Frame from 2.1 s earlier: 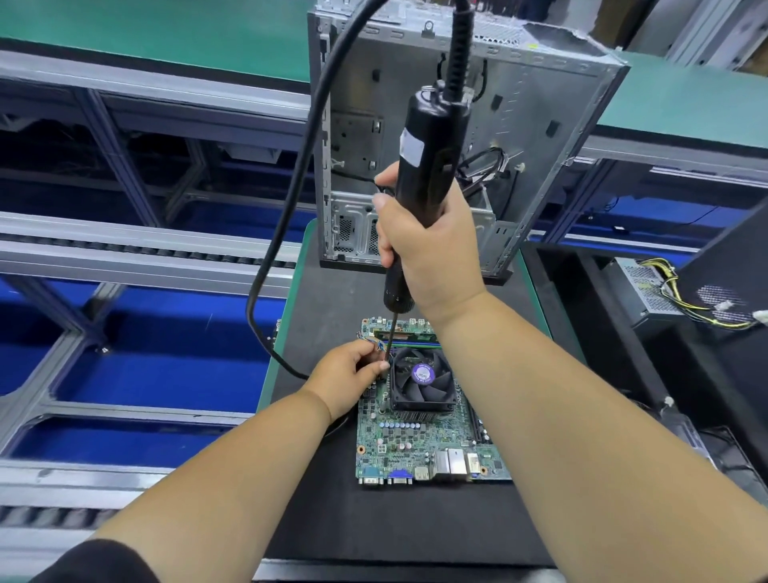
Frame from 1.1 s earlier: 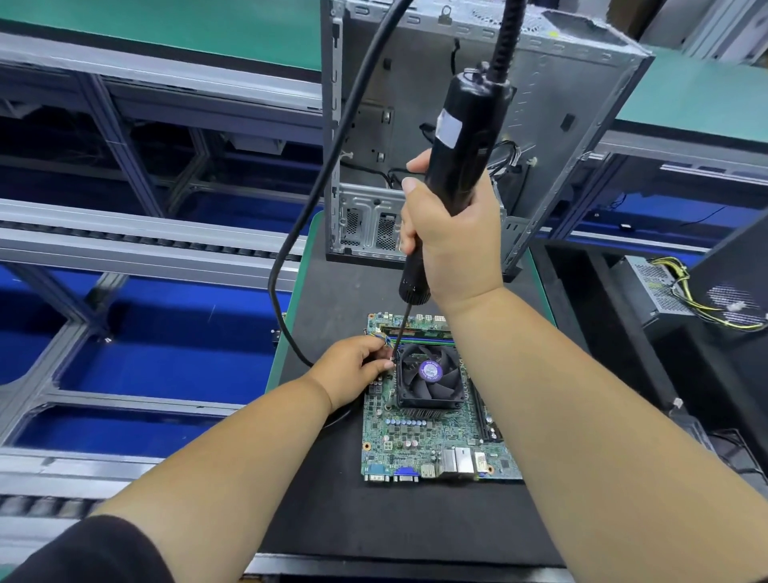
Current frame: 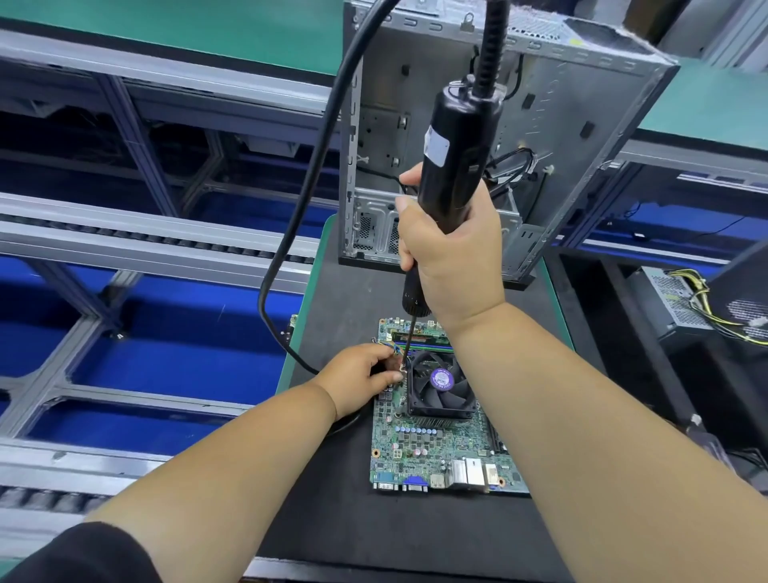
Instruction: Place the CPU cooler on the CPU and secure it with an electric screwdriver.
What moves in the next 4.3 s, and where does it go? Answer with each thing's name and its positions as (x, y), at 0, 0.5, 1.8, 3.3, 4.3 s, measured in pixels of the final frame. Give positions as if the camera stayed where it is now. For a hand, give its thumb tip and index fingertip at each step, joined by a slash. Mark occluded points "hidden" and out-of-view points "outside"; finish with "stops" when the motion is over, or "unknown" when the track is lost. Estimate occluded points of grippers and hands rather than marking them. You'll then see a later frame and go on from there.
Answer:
black corded electric screwdriver: (445, 198) (452, 196) (452, 193) (566, 201) (601, 195)
left hand: (399, 374)/(388, 372) (400, 374)/(389, 372) (400, 376)/(391, 369) (430, 300)/(457, 310) (437, 318)/(460, 326)
right hand: (401, 200)/(410, 193) (408, 200)/(410, 183) (410, 198)/(416, 186) (645, 100)/(522, 153) (663, 118)/(557, 137)

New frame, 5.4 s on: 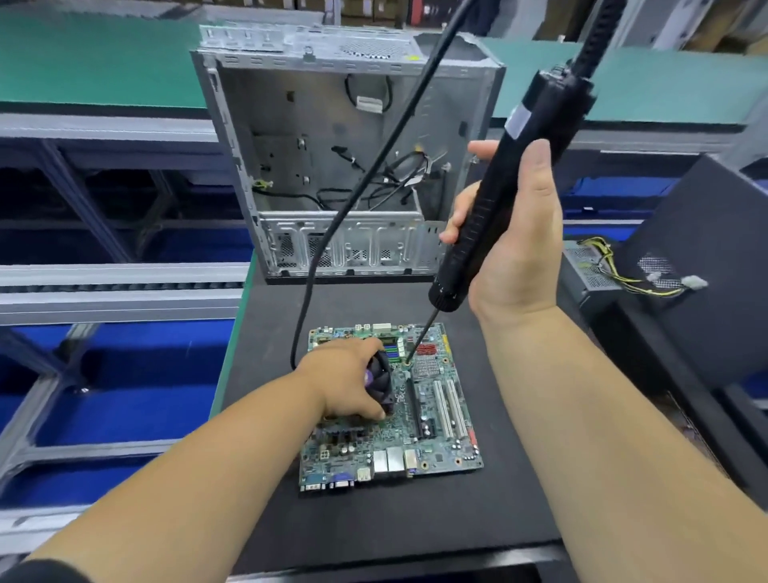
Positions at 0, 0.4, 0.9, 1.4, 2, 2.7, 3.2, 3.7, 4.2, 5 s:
black corded electric screwdriver: (502, 190) (486, 236) (481, 242) (471, 254) (462, 260) (422, 250) (421, 254) (436, 259) (429, 257) (463, 235)
left hand: (384, 416)/(379, 356) (408, 419)/(395, 344) (404, 413)/(398, 347) (404, 414)/(404, 371) (403, 418)/(394, 393) (400, 421)/(387, 353) (400, 418)/(383, 364) (406, 418)/(387, 357) (401, 417)/(388, 354) (415, 405)/(390, 349)
right hand: (532, 142)/(466, 155) (511, 193)/(446, 198) (511, 202)/(440, 201) (505, 217)/(436, 212) (496, 213)/(420, 215) (365, 252)/(390, 248) (368, 257)/(387, 238) (379, 253)/(409, 251) (371, 257)/(393, 219) (472, 183)/(420, 207)

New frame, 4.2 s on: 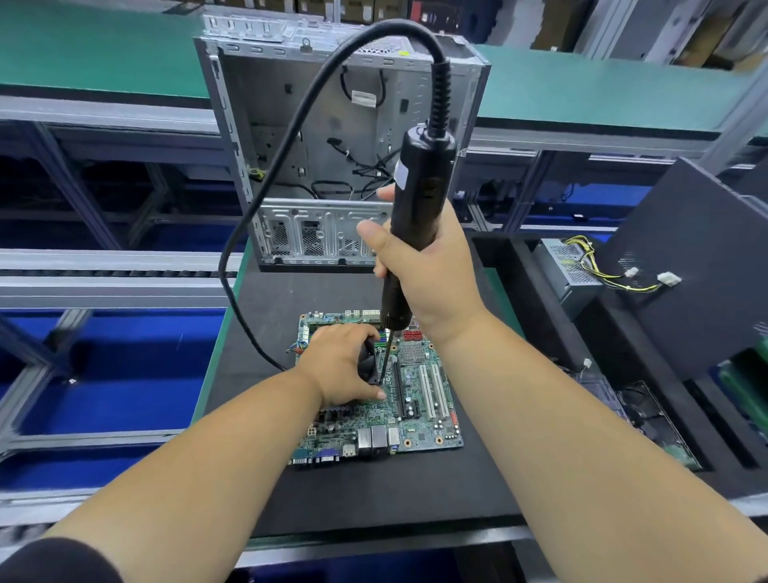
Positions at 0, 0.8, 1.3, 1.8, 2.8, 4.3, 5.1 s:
black corded electric screwdriver: (413, 228) (443, 208) (454, 210) (458, 216) (416, 194) (298, 194) (290, 189)
left hand: (387, 396)/(376, 337) (400, 382)/(379, 332) (389, 382)/(387, 372) (392, 385)/(386, 373) (328, 408)/(303, 327) (330, 387)/(326, 330) (330, 384)/(327, 332)
right hand: (360, 227)/(381, 193) (450, 157)/(407, 185) (468, 150)/(423, 186) (480, 156)/(426, 186) (435, 123)/(380, 142) (287, 148)/(271, 167) (248, 192)/(261, 179)

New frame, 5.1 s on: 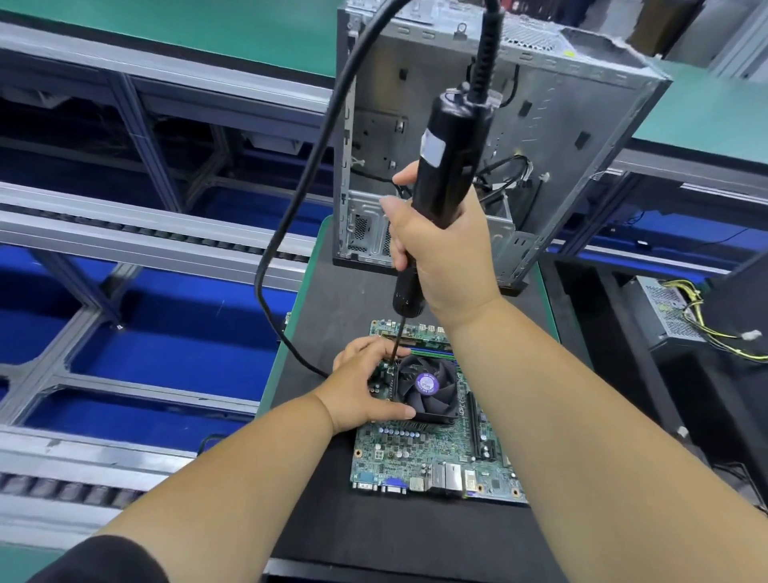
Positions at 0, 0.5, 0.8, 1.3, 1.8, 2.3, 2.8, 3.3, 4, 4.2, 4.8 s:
black corded electric screwdriver: (434, 204) (431, 204) (426, 207) (444, 206) (418, 204) (430, 209) (436, 214) (481, 197) (484, 197) (380, 317) hidden
left hand: (412, 413)/(412, 352) (412, 413)/(411, 350) (413, 412)/(410, 350) (412, 414)/(409, 352) (414, 413)/(409, 350) (413, 413)/(409, 352) (414, 414)/(411, 354) (399, 422)/(410, 348) (356, 410)/(350, 328) (256, 441)/(266, 389) unknown
right hand: (387, 201)/(402, 187) (379, 197)/(403, 189) (375, 203)/(394, 189) (395, 212)/(398, 187) (376, 210)/(385, 193) (385, 217)/(392, 202) (388, 215)/(402, 188) (423, 194)/(437, 160) (395, 186)/(416, 141) (300, 309)/(271, 202) unknown

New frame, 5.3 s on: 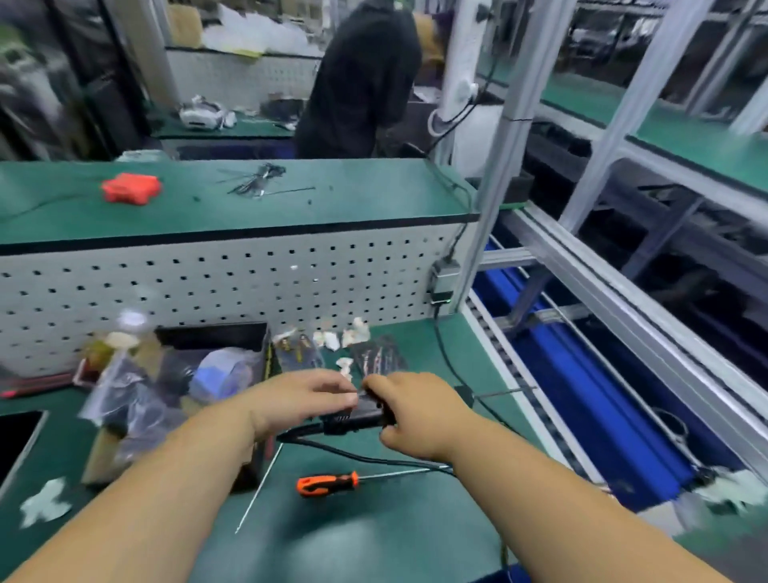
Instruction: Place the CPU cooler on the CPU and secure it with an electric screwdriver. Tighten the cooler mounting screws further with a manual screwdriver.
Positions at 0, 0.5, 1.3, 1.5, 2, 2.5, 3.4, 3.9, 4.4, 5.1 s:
black corded electric screwdriver: (396, 409) (374, 415) (385, 452) (385, 452) hidden hidden hidden hidden hidden hidden
left hand: (356, 403)/(359, 400) (348, 437)/(350, 418) (568, 480)/(591, 461) (758, 577)/outside outside outside outside outside outside outside
right hand: (383, 424)/(369, 389) (388, 431)/(388, 372) outside outside outside outside outside outside outside outside

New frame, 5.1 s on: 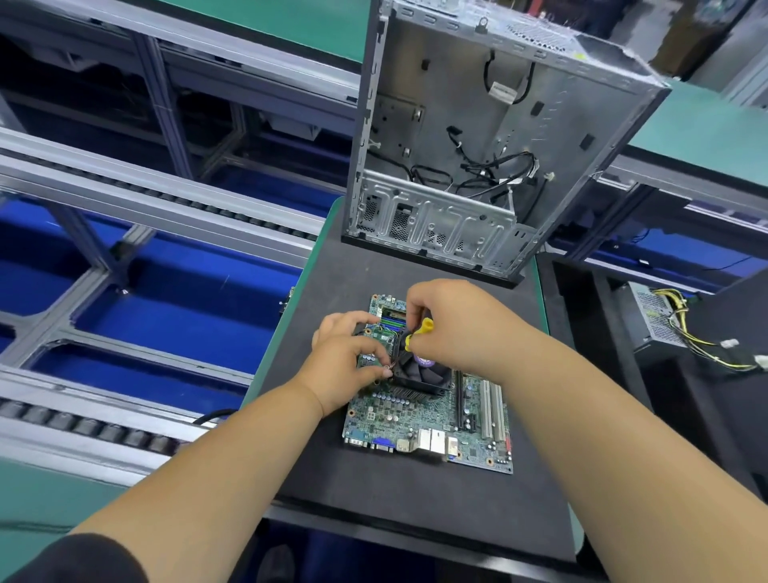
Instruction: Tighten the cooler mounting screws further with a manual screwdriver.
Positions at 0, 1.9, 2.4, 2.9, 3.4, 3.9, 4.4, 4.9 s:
yellow-handled manual screwdriver: (416, 335) hidden (390, 300) (404, 319) (406, 337) stops
left hand: (391, 371)/(386, 369) (395, 352)/(386, 343) (399, 336)/(404, 326) (406, 339)/(410, 326) (422, 348)/(424, 337) (417, 347)/(411, 347) (424, 331)/(408, 345) (423, 343)/(417, 337)

